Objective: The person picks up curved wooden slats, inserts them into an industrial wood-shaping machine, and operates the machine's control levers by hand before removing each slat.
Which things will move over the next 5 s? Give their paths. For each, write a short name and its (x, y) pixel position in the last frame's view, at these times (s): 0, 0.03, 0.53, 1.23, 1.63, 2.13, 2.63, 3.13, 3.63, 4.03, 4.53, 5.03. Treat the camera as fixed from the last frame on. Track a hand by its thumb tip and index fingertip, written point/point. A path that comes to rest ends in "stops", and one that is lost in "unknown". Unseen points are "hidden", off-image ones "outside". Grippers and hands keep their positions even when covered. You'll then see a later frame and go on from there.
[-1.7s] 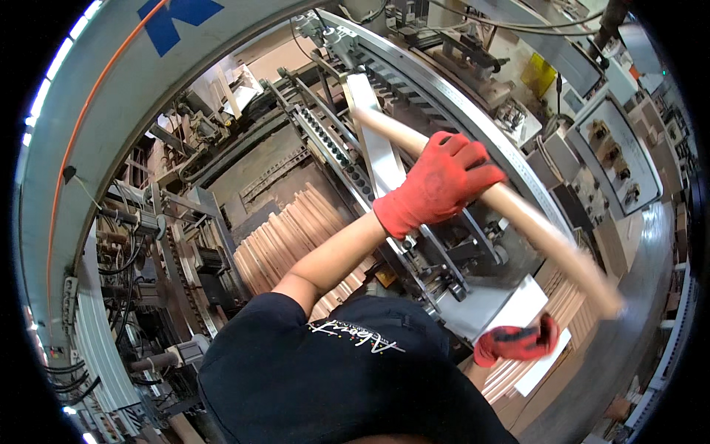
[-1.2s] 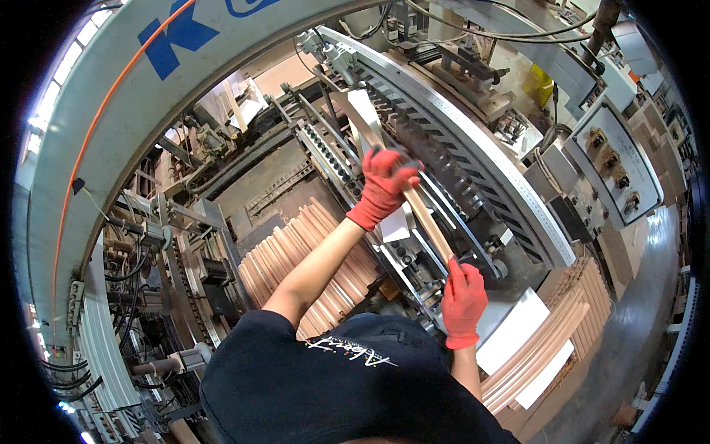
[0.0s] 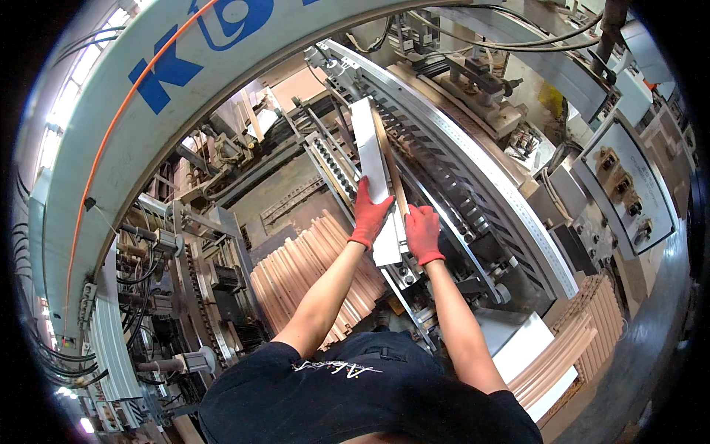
long white-topped wooden jig: (375, 178) (375, 178) (381, 177) (421, 163) (422, 158) (419, 165) (426, 170) (424, 170) (419, 164) (413, 165) (411, 166) (419, 161)
left hand: (392, 197)/(366, 176) (393, 197)/(367, 176) (394, 172)/(371, 160) (420, 150)/(398, 140) (422, 149)/(400, 140) (397, 142)/(380, 150) (378, 142)/(392, 140) (373, 140)/(389, 150) (378, 146)/(388, 156) (377, 142)/(383, 156) (381, 142)/(386, 157) (387, 144)/(395, 157)
right hand: (407, 217)/(410, 209) (408, 217)/(411, 209) (407, 242)/(415, 236) (480, 218)/(477, 219) (473, 214)/(469, 210) (468, 228)/(472, 222) (464, 248)/(469, 235) (427, 278)/(429, 272) (421, 273)/(424, 267) (417, 273)/(422, 269) (421, 273)/(423, 269) (427, 271)/(428, 267)

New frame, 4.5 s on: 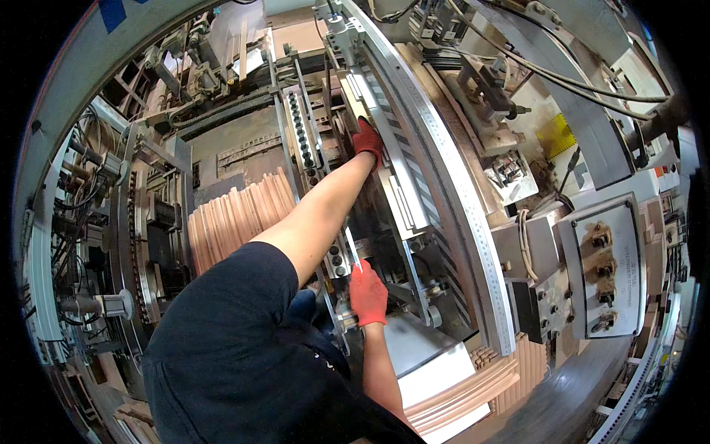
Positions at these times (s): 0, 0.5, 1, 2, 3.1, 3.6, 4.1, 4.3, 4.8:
curved wooden slat: hidden hidden hidden hidden (357, 160) (361, 169) (377, 209) (375, 209) (323, 166)
long white-topped wooden jig: (386, 153) (398, 152) (398, 154) (393, 152) (341, 153) (335, 156) (337, 163) (329, 168) (329, 168)
left hand: (364, 118)/(364, 135) (369, 122)/(373, 138) (372, 123)/(365, 138) (342, 195)/(350, 202) (339, 229)/(327, 193) (338, 229)/(327, 195) (342, 242)/(331, 207) (340, 253)/(352, 235) (330, 270)/(340, 239)
right hand: (359, 268)/(363, 265) (365, 269)/(368, 264) (366, 271)/(371, 264) (434, 231)/(431, 237) (356, 214)/(367, 210) (355, 238)/(366, 232) (370, 276)/(372, 272) (354, 304)/(349, 285) (335, 323)/(336, 306)

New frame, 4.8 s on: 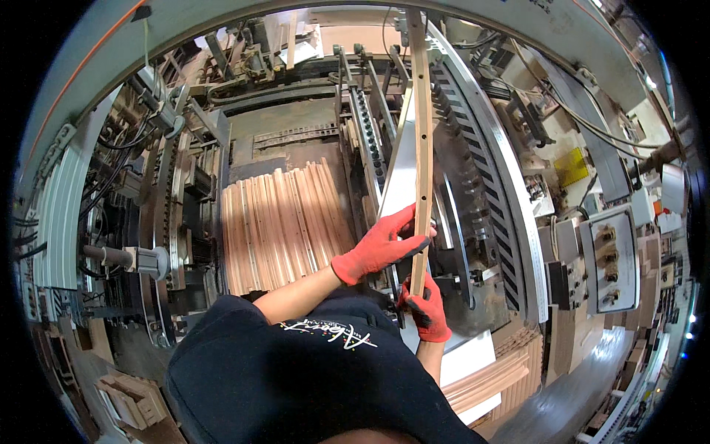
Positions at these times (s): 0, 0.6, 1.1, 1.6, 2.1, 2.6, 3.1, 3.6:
curved wooden slat: (424, 155) (400, 150) (297, 208) (284, 240) (282, 232) hidden hidden hidden
left hand: (428, 239)/(434, 216) (411, 226)/(410, 196) (313, 235)/(303, 231) (296, 254)/(291, 251) (303, 252)/(304, 255) (308, 348)/(316, 355) (319, 338)/(320, 339) (299, 309)/(296, 311)
right hand: (412, 292)/(407, 280) (394, 281)/(393, 270) (390, 290)/(399, 276) (418, 298)/(418, 282) (373, 264)/(362, 247) (352, 259)/(341, 244) (396, 259)/(390, 243) (426, 299)/(431, 285)

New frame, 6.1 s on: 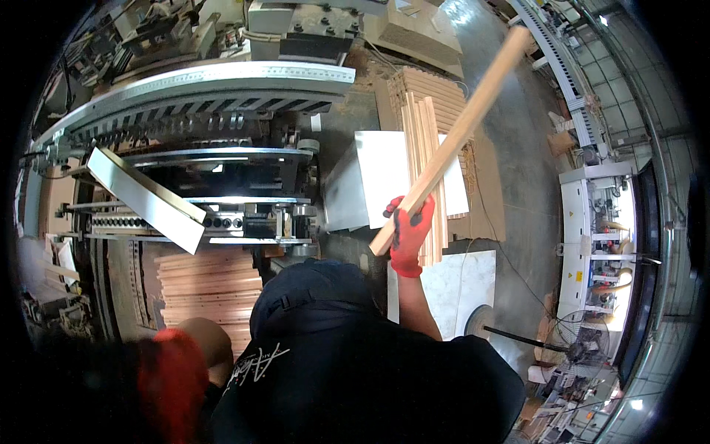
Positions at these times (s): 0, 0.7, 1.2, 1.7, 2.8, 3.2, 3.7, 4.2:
curved wooden slat: (457, 135) (284, 199) (186, 173) (159, 154) (150, 178) (148, 177) hidden hidden
long white-topped wooden jig: (146, 201) (146, 201) (143, 192) (148, 184) (144, 201) (141, 193) (144, 184) (162, 134)
right hand: (404, 210)/(418, 191) (421, 158)/(421, 129) (278, 202)/(275, 182) (207, 184)/(207, 168) (189, 200)/(184, 190) (191, 198)/(191, 186) (201, 198)/(195, 183) (238, 130)/(245, 112)

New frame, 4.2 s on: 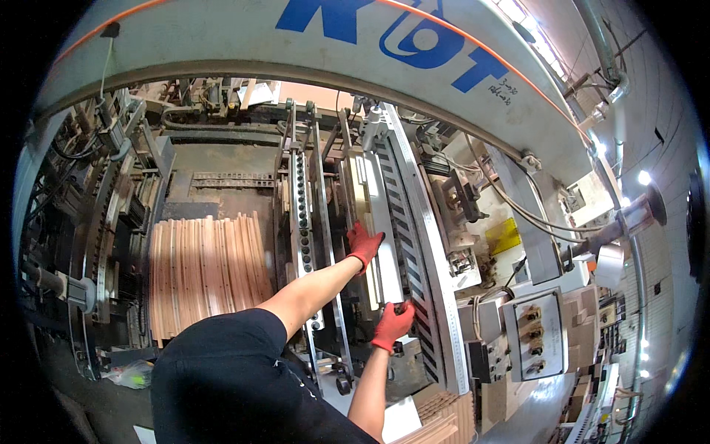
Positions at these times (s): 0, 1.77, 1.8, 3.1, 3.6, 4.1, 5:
long white-topped wooden jig: (377, 229) (373, 234) (372, 234) (372, 235) (352, 223) (365, 233) (371, 231)
left hand: (384, 236)/(357, 221) (353, 195)/(354, 200) (353, 194)/(354, 200) (358, 202)/(348, 212) (342, 197)/(330, 206) (350, 196)/(341, 206) (360, 200)/(351, 208)
right hand: (392, 303)/(406, 303) (382, 310)/(389, 308) (383, 310)/(389, 308) (324, 334)/(335, 326) (323, 328)/(325, 323) (325, 329)/(327, 324) (331, 329)/(332, 326)

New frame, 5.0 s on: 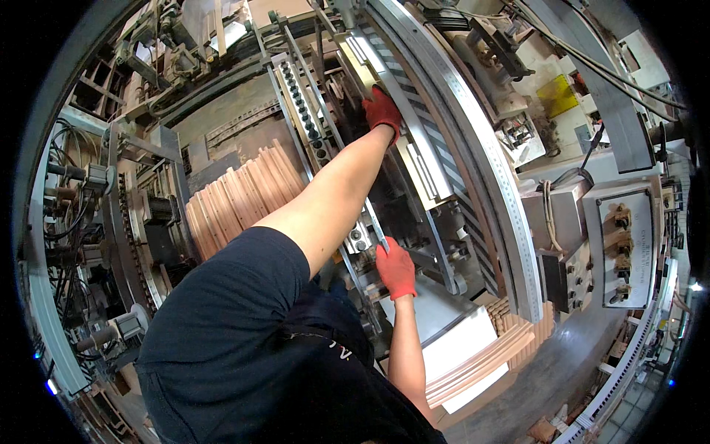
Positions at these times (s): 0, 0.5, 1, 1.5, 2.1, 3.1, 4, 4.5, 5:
curved wooden slat: hidden hidden hidden hidden (364, 145) (394, 171) (335, 175) (279, 198) (278, 228)
long white-topped wooden jig: (401, 118) (399, 114) (405, 122) (405, 129) (357, 135) (347, 144) (322, 184) stops
left hand: (374, 86)/(369, 98) (375, 88)/(370, 102) (373, 87)/(361, 100) (392, 126)/(370, 110) (363, 161)/(340, 127) (364, 176)/(347, 143) (331, 195)/(364, 190) (249, 202)/(296, 192) (226, 211)/(271, 197)
right hand: (380, 247)/(383, 242) (380, 248)/(383, 244) (397, 230)/(403, 232) (434, 179)/(434, 186) (361, 219)/(358, 220) (389, 248)/(404, 242) (382, 293)/(387, 283) (384, 296)/(400, 289) (405, 298)/(430, 302)

